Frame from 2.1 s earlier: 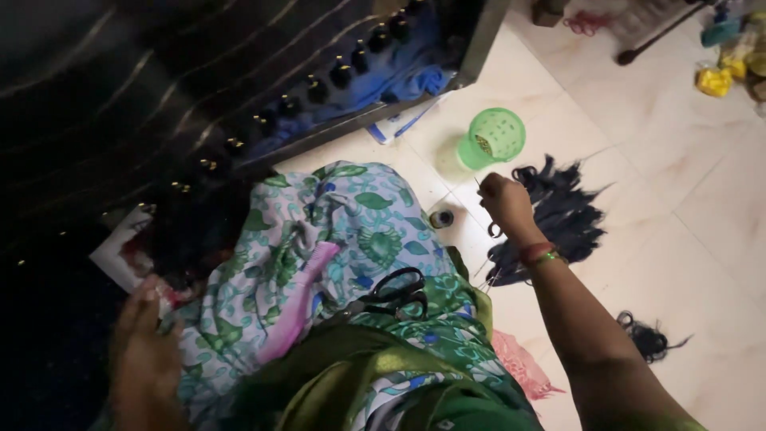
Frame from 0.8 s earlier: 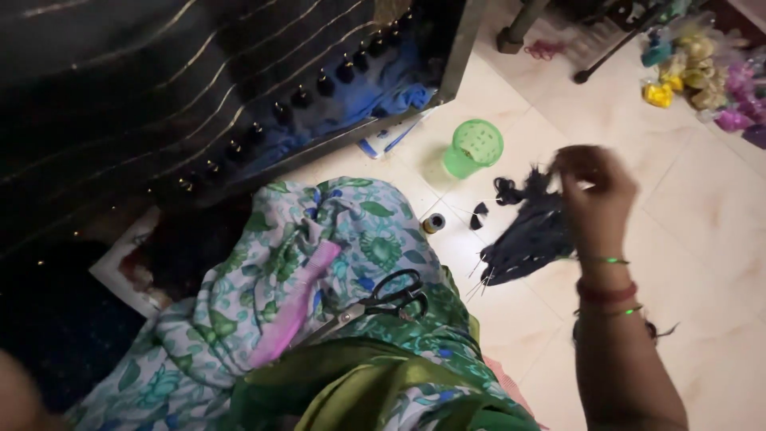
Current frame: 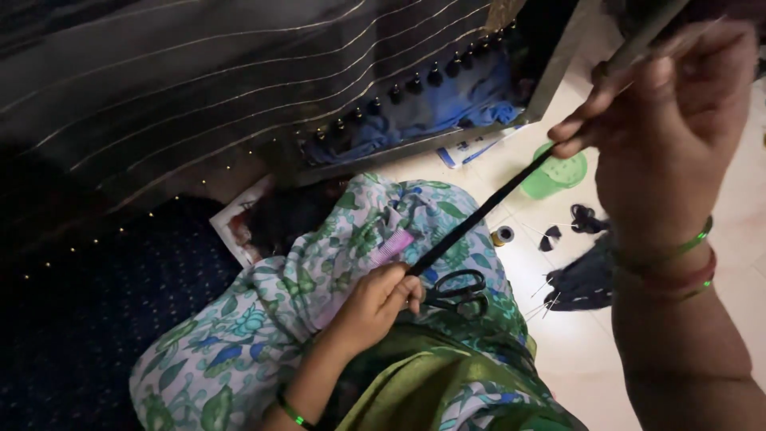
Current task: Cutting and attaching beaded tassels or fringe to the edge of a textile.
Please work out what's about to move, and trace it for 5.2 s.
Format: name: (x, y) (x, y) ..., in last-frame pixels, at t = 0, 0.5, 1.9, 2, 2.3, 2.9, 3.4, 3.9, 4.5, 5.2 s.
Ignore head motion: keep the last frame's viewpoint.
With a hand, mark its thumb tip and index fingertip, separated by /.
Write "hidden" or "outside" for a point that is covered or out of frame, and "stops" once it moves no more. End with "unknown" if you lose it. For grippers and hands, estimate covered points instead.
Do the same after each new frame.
black thread bundle on a needle: (481, 213) (410, 224) (452, 224) (450, 231) (452, 240) (439, 239) (436, 240) (432, 240) (423, 243) (428, 246)
pink comb: (373, 263) (373, 263) (516, 195) (474, 206) (538, 196) (490, 186) (480, 192) (502, 194) (461, 196) (475, 186)
left hand: (413, 280)/(410, 295) (404, 244)/(405, 214) (421, 245)/(426, 246) (421, 251)/(427, 255) (410, 265)/(414, 271) (395, 273)/(398, 277) (385, 275)/(389, 279) (375, 277)/(380, 280) (367, 279)/(372, 281) (370, 285)/(375, 286)
right hand: (647, 78)/(654, 77) (433, 208)/(429, 194) (521, 234)/(527, 228) (507, 238)/(509, 229) (522, 231)/(524, 227) (490, 230)/(495, 221) (485, 228)/(496, 217) (497, 228)/(503, 221) (491, 224)/(496, 218) (477, 227)/(483, 215)

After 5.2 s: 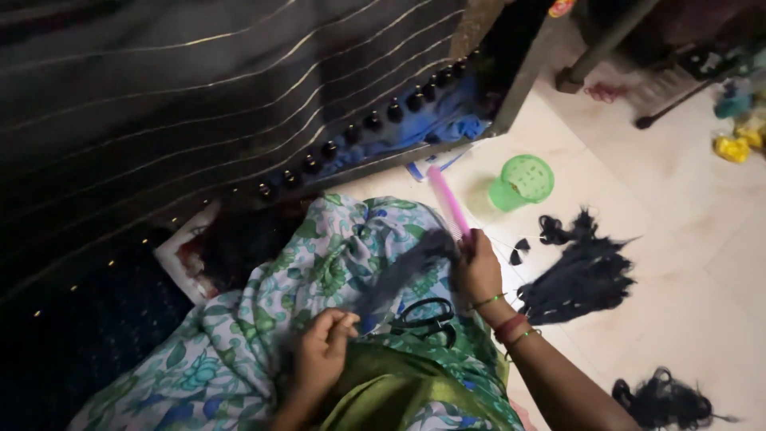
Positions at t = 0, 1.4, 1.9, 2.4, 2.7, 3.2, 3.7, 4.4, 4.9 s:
black thread bundle on a needle: (405, 273) (399, 282) (398, 279) (401, 284) (404, 281) (397, 282) (402, 282) (346, 300) (385, 221)
pink comb: (451, 207) (436, 225) (455, 215) (451, 225) (471, 218) (409, 269) (470, 230) (345, 297) (345, 297)
left hand: (345, 318)/(351, 319) (350, 323)/(355, 324) (342, 325)/(347, 325) (346, 328)/(350, 328) (345, 325)/(350, 326) (345, 326)/(351, 326) (336, 323)/(342, 324) (338, 303)/(340, 287) (352, 285)/(346, 298)
right hand: (455, 249)/(461, 237) (458, 259)/(462, 250) (471, 253)/(476, 249) (470, 264)/(471, 254) (468, 261)/(473, 255) (465, 274)/(463, 266) (479, 265)/(480, 255) (365, 300)/(350, 287) (487, 66)/(473, 74)

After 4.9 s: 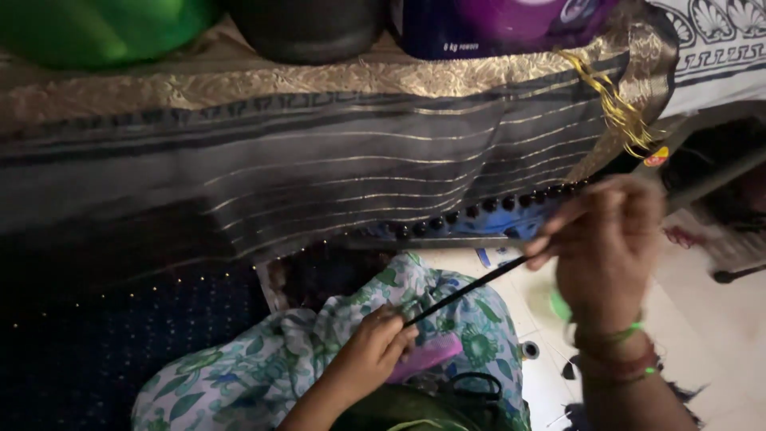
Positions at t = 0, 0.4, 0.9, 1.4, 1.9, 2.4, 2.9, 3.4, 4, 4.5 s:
black thread bundle on a needle: (469, 287) (432, 290) (483, 264) (486, 276) (490, 269) (479, 266) (476, 261) (459, 272) (438, 284) (428, 275)
black saree with gold stripes and tassels: (335, 162) (335, 162) (335, 162) (335, 162) (335, 162) (335, 162) (335, 162) (335, 162) (335, 162) (351, 183)
left hand: (412, 333)/(401, 343) (445, 313)/(439, 250) (369, 320)/(368, 280) (407, 253)/(464, 281) (448, 315)/(458, 290) (447, 312)/(446, 288) (421, 292)/(426, 288) (373, 282)/(357, 251) (400, 253)/(399, 247) (408, 285)/(411, 282)
right hand: (607, 196)/(591, 197) (476, 249)/(469, 227) (563, 206)/(564, 193) (581, 189)/(581, 184) (582, 188)/(581, 184) (577, 191)/(576, 189) (574, 193)/(574, 190) (657, 207)/(659, 200) (456, 265)/(453, 253) (444, 282)/(428, 266)

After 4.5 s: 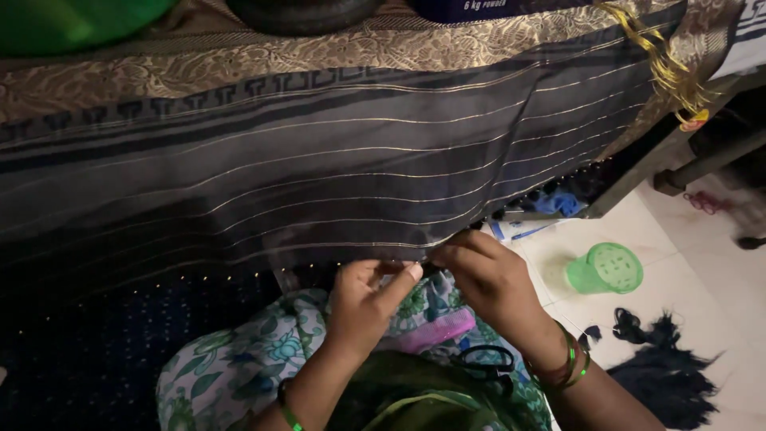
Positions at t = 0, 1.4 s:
left hand: (415, 271)/(418, 268) (425, 286)/(426, 283)

